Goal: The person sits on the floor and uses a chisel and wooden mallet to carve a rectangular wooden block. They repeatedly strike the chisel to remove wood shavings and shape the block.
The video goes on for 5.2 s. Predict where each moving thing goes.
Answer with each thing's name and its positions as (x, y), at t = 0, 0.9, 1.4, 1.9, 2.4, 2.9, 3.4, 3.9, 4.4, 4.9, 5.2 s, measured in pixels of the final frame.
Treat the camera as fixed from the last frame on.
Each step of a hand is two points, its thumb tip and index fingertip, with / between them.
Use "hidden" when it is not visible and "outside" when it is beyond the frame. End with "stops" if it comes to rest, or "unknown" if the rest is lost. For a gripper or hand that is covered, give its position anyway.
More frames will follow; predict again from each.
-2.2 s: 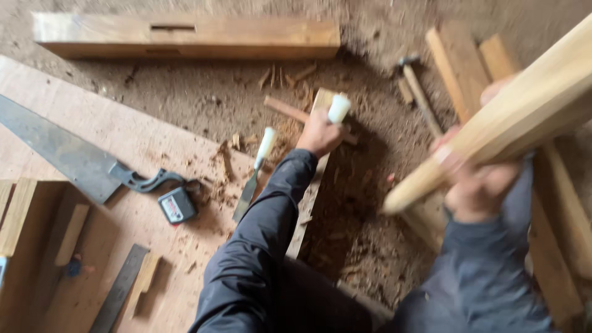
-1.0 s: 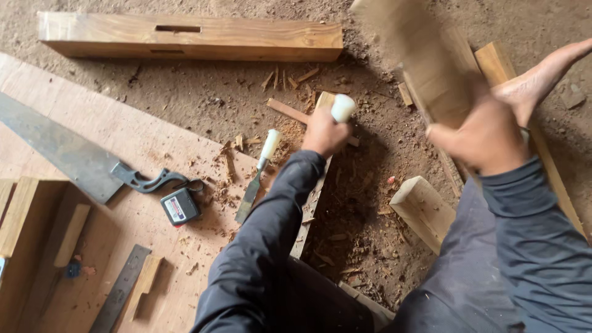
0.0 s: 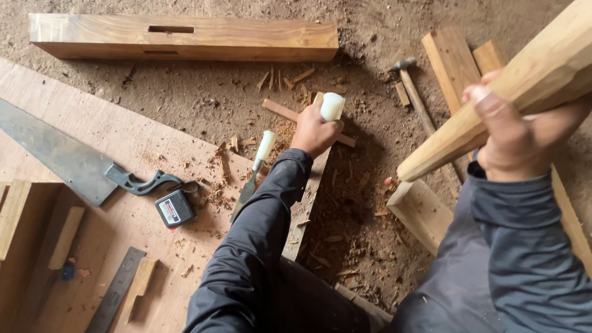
wooden club mallet: (513, 93) (482, 89) (464, 92) (448, 128) (456, 157) (453, 148) (442, 153) (433, 148) outside outside (368, 186)
chisel with smooth white handle and green label: (328, 115) (327, 115) (327, 114) (328, 201) (267, 157) (278, 163) (285, 168) (297, 171) (319, 168) (310, 157) (298, 162)
left hand: (339, 118)/(335, 109) (333, 121)/(332, 115) (331, 122)/(333, 116) (332, 188)/(329, 184) (295, 152)/(293, 148) (300, 156)/(295, 154) (305, 160)/(303, 159) (324, 169)/(316, 172) (336, 172)/(325, 172) (329, 165)/(320, 162) (321, 165)/(315, 156)
right hand: (483, 92)/(538, 58) (448, 81)/(464, 51) (418, 133)/(432, 88) (397, 184)/(423, 157) (384, 188)/(395, 174) (385, 186)/(396, 172) (381, 187)/(391, 172) (374, 187)/(384, 171) (433, 256)/(445, 238) (547, 304)/(590, 267) (411, 243)/(419, 199)

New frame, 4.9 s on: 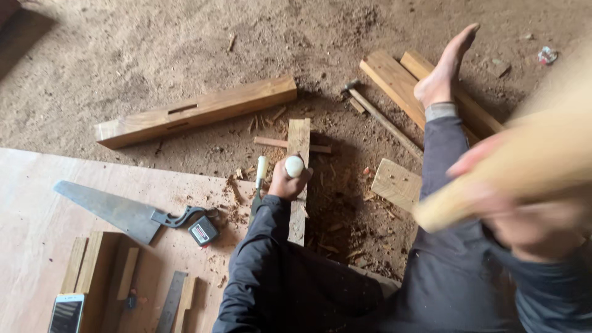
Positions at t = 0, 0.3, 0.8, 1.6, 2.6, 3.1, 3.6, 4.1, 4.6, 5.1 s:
wooden club mallet: (523, 162) (334, 173) (328, 175) (403, 172) (409, 169) (417, 164) (396, 155) (323, 163) (394, 141) (395, 155)
chisel with smooth white handle and green label: (294, 169) (288, 177) (288, 186) hidden (288, 146) (270, 147) (291, 157) (289, 168) (288, 157) (284, 159)
left hand: (311, 171)/(303, 171) (307, 175)/(300, 169) (306, 181)/(301, 168) (315, 155)/(309, 159) (303, 140)/(297, 141) (289, 134)/(284, 139) (309, 150)/(301, 154) (307, 161)/(303, 155) (291, 140)/(292, 142) (303, 147)/(293, 156)
right hand: (439, 197)/(453, 159) (383, 211)/(378, 173) (384, 216)/(380, 178) (363, 183)/(369, 162) (360, 187)/(364, 165) (356, 177)/(366, 150) (350, 184)/(359, 158) (369, 190)/(371, 162) (367, 197)/(381, 171) (356, 189)/(366, 168)

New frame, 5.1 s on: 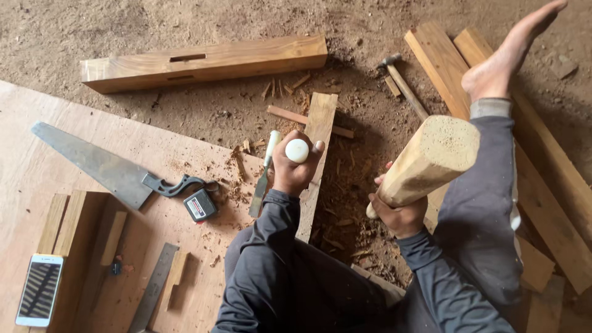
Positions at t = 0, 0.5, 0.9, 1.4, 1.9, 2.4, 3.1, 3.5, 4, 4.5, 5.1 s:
wooden club mallet: (426, 165) (533, 186) (361, 157) (442, 180) (457, 179) (469, 197) (347, 171) (497, 205) (455, 151) (438, 139) (426, 134)
chisel with smooth white handle and green label: (297, 153) (299, 173) (301, 139) (290, 146) (282, 151) (302, 150) (300, 154) (299, 156) (259, 119) (277, 139) (258, 162)
chisel with worn white handle: (265, 171) (265, 171) (265, 171) (265, 171) (265, 171) (265, 171) (265, 171) (265, 171) (265, 171) (265, 171) (279, 118)
left hand: (321, 142)/(308, 150) (321, 162)/(309, 169) (317, 133)/(315, 131) (311, 125)/(303, 136) (305, 129)/(299, 138) (318, 133)/(312, 142) (320, 154)/(315, 146) (320, 137)/(310, 142) (263, 109)/(253, 114) (284, 144)/(277, 141) (295, 127)/(283, 119)
right hand: (373, 195)/(388, 174) (391, 208)/(394, 170) (389, 214)/(412, 173) (382, 203)/(401, 179) (387, 207)/(402, 181) (389, 214)/(405, 186) (402, 210)/(401, 167) (402, 206)/(414, 183) (397, 173)/(414, 139) (377, 171)/(385, 147) (378, 173)/(387, 149)

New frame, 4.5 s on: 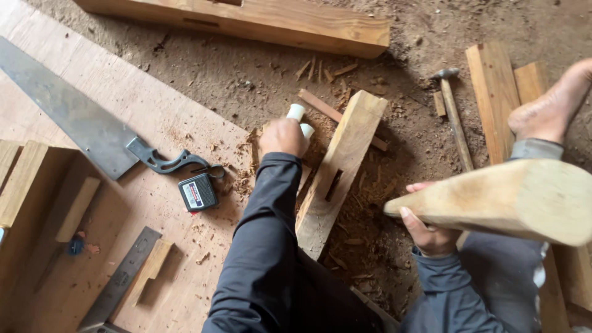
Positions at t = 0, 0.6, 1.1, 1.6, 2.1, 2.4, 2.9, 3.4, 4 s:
wooden club mallet: (490, 201) (472, 187) (498, 195) (512, 192) (512, 190) (524, 186) (520, 188) outside (505, 167)
chisel with smooth white handle and green label: (289, 127) (272, 157) stops
chisel with worn white handle: (302, 139) (322, 118) (322, 138) (350, 153) (351, 121) (339, 132) (363, 147) (364, 154) (376, 159)
left hand: (294, 134)/(288, 129) (332, 131)/(322, 118) (346, 136)/(341, 137) (383, 158)/(363, 155) (367, 136)/(357, 107) (375, 130)/(354, 129) (396, 153)/(377, 150) (391, 169)/(375, 162) (386, 172)/(389, 144)
right hand: (405, 207)/(425, 186) (404, 208)/(424, 188) (409, 208)/(432, 185) (412, 202)/(440, 178) (413, 203)/(445, 177) (418, 201)/(445, 175) (416, 202)/(442, 176) (502, 261)/(558, 222) (467, 258)/(495, 217)

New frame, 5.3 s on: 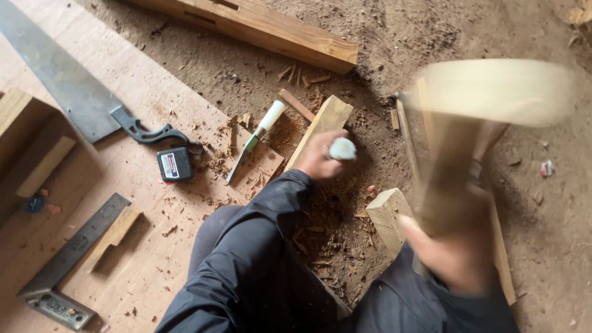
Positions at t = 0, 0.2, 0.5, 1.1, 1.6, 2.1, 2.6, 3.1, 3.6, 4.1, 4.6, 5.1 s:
wooden club mallet: (458, 148) (375, 162) (360, 158) (371, 159) (457, 158) (456, 166) (368, 167) (373, 170) (409, 184) (361, 172) (367, 171) (396, 177)
chisel with worn white handle: (340, 150) (333, 157) (331, 150) (333, 164) (304, 136) (333, 141) (328, 137) (323, 134) (331, 158) (327, 166) (322, 131) (332, 159)
left hand: (345, 156)/(344, 150) (334, 155)/(344, 139) (336, 158)/(342, 138) (340, 160)/(348, 147) (330, 133)/(314, 134) (356, 145)/(340, 139) (345, 166)/(357, 150) (342, 148)/(345, 137) (352, 163)/(340, 158) (340, 170)/(348, 147) (343, 139)/(342, 128) (347, 166)/(338, 161)
right hand: (398, 215)/(422, 201) (396, 213)/(418, 177) (386, 206)/(414, 171) (383, 213)/(414, 175) (399, 217)/(423, 197) (394, 225)/(423, 203) (395, 217)/(422, 173) (390, 226)/(419, 186) (397, 240)/(432, 206) (385, 222)/(411, 183) (381, 222)/(412, 182) (390, 234)/(426, 197)

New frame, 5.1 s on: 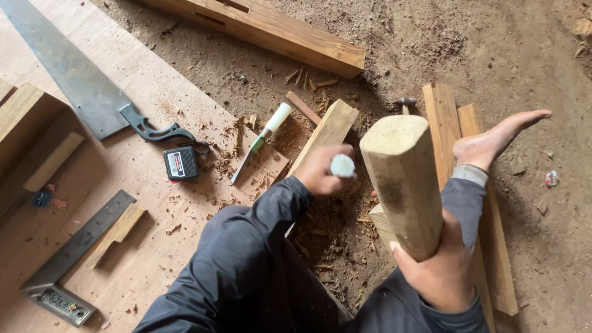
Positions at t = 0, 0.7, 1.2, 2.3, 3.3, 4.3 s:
wooden club mallet: (404, 188) (363, 181) (437, 181) (361, 172) (405, 176) (371, 176)
chisel with worn white handle: (340, 166) (337, 157) (334, 149) (329, 168) (331, 141) (340, 174)
left hand: (355, 174)/(346, 168) (345, 161)/(350, 141) (356, 157)/(340, 152) (348, 178)/(350, 159) (355, 150)/(341, 148) (349, 171)/(350, 160)
right hand: (396, 244)/(434, 210) (387, 235)/(413, 193) (406, 240)/(438, 213) (385, 229)/(412, 186) (395, 235)/(433, 196) (388, 232)/(412, 192)

